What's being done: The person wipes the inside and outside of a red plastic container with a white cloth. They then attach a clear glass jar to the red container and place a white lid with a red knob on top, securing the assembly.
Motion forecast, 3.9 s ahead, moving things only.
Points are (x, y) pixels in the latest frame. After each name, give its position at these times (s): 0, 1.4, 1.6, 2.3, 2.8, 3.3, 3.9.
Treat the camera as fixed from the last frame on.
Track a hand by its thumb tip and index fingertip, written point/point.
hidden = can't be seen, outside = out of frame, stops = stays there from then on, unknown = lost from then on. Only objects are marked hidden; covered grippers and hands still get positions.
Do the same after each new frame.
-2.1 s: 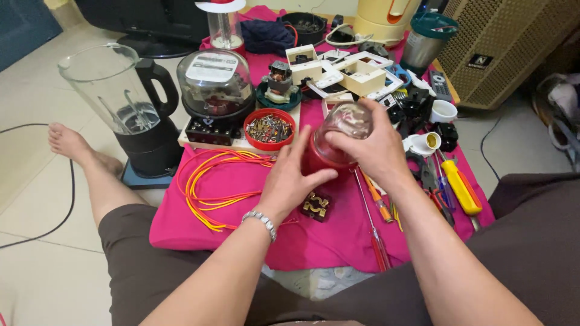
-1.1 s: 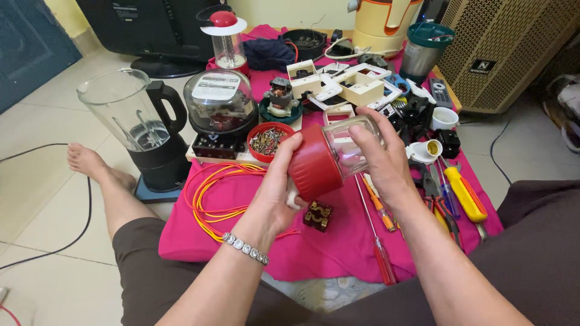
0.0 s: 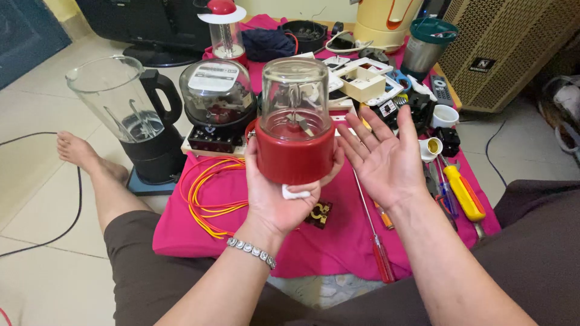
red container with clear glass jar: (295, 122) outside outside (224, 15) (299, 68) stops
red lantern with white brim and black handle: (225, 34) (225, 34) (225, 34) (225, 34) (221, 49) (230, 49) outside
small white cloth: (295, 192) (260, 110) (266, 104) hidden hidden hidden hidden
left hand: (252, 120)/(301, 135) (244, 67)/(259, 70) (255, 69)/(264, 72) (267, 74)/(274, 78) (272, 81)/(283, 88) (273, 84)/(283, 86) (279, 108)/(282, 106)
right hand: (410, 104)/(366, 109) outside (236, 13)/outside (238, 49)/(256, 10) (197, 39)/outside (214, 35)/outside outside

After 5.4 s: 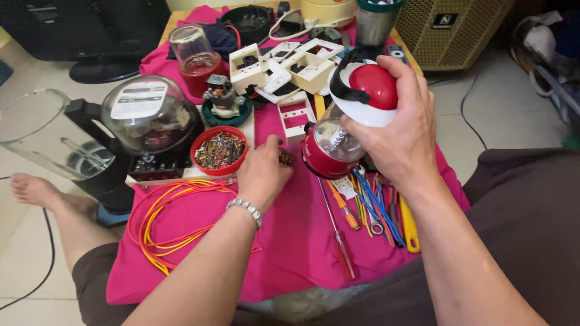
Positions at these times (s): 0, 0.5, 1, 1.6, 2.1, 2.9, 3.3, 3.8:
red lantern with white brim and black handle: (352, 120) (341, 128) (320, 165) (312, 181) (317, 166) stops
small white cloth: hidden hidden (261, 156) (320, 142) (344, 124) (343, 125) (334, 171) (334, 115)
small black and brass socket block: (285, 158) (295, 149) hidden hidden hidden hidden hidden hidden
left hand: (282, 170)/(277, 145) (277, 145)/(268, 131) (246, 113)/(255, 119) (320, 138)/(310, 114) (321, 133)/(324, 120) (317, 131)/(322, 121) stops
right hand: (349, 122)/(380, 60) (329, 135)/(361, 75) (312, 185)/(326, 111) (328, 166)/(325, 131) (351, 127)/(348, 117) (352, 129)/(353, 127) (338, 175)/(340, 171) (336, 115)/(327, 117)

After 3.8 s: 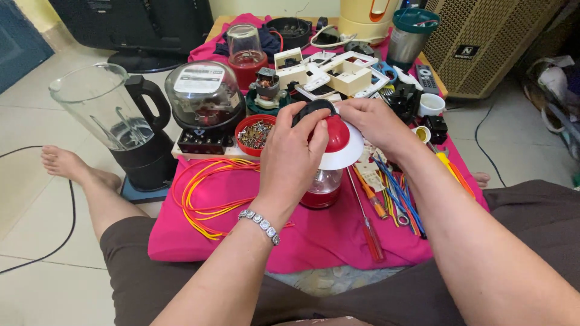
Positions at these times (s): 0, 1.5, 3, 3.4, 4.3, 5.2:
small white cloth: (336, 109) (298, 121) (314, 113) (344, 124) (311, 121) (361, 132)
left hand: (322, 122)/(326, 112) (329, 140)/(282, 89) (330, 140)/(290, 90) (334, 141)/(321, 115) (317, 141)/(290, 76) (314, 115)/(314, 110)
right hand: (339, 108)/(330, 111) (300, 116)/(300, 112) (319, 114)/(318, 114) (348, 124)/(346, 123) (316, 121)/(306, 117) (364, 134)/(362, 131)

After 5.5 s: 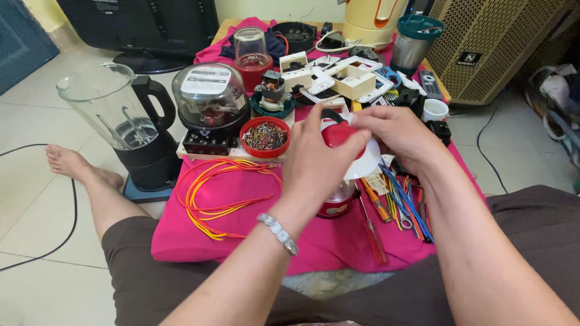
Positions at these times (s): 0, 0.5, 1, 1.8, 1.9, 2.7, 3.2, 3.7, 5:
red lantern with white brim and black handle: (339, 165) (326, 159) (323, 158) (323, 161) (321, 161) (314, 165) (313, 166) (315, 167) (322, 169)
small white cloth: (351, 120) (354, 121) (356, 128) (341, 123) (344, 127) (350, 130) (339, 132) (349, 144) (332, 120)
left hand: (366, 138)/(321, 108) (341, 141)/(306, 93) (340, 130)/(310, 109) (318, 121)/(315, 140) (306, 121)/(312, 124) (306, 118)/(296, 114) (304, 118)/(292, 114) (299, 111)/(294, 111) (326, 129)/(331, 114)
right hand: (353, 120)/(352, 119) (352, 123)/(353, 124) (354, 133)/(355, 128) (345, 129)/(341, 123) (346, 135)/(342, 129) (343, 134)/(347, 121) (350, 147)/(342, 134) (352, 159)/(351, 142) (337, 125)/(334, 121)

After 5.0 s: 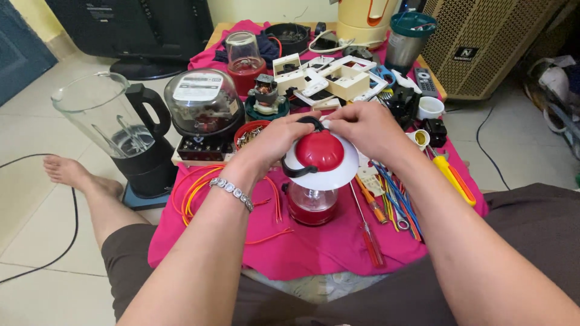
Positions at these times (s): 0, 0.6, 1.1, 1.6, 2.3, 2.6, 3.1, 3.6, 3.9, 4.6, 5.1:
small white cloth: (326, 122) (352, 142) (342, 132) (317, 132) (319, 145) (320, 152) (333, 131) (320, 142) (336, 131) (306, 146) (357, 156)
left hand: (319, 132)/(325, 116) (316, 126)/(321, 113) (313, 116)/(318, 116) (312, 107)/(313, 128) (298, 98)/(305, 124) (300, 102)/(304, 128) (315, 118)/(317, 124) (310, 118)/(317, 124) (310, 117)/(318, 124) (312, 118)/(318, 128) (292, 122)/(309, 116)
right hand: (332, 128)/(328, 123) (360, 155)/(356, 142) (345, 136)/(342, 136) (303, 130)/(305, 131) (300, 143)/(310, 147) (326, 159)/(323, 157) (338, 135)/(334, 125) (330, 147)/(318, 134) (343, 136)/(337, 129) (316, 149)/(308, 143) (346, 154)/(345, 147)

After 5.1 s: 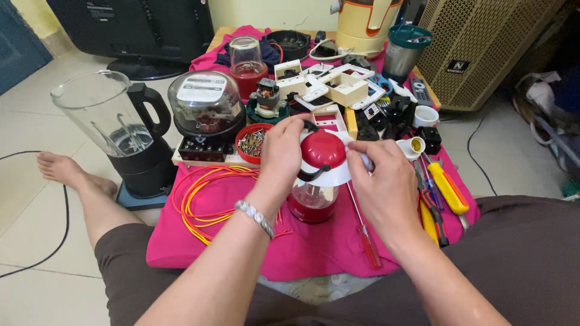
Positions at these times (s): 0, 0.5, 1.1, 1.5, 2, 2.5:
small white cloth: (361, 158) (327, 129) (348, 149) (341, 132) (354, 153) (355, 155)
left hand: (299, 123)/(315, 118) (314, 123)/(299, 127) (308, 126)/(322, 126) (348, 175)/(329, 136) (340, 104)/(321, 136) (322, 106)/(310, 137)
right hand: (351, 155)/(349, 148) (336, 136)/(333, 129) (351, 159)/(349, 148) (345, 140)/(346, 128) (360, 154)/(360, 145) (347, 175)/(345, 166)

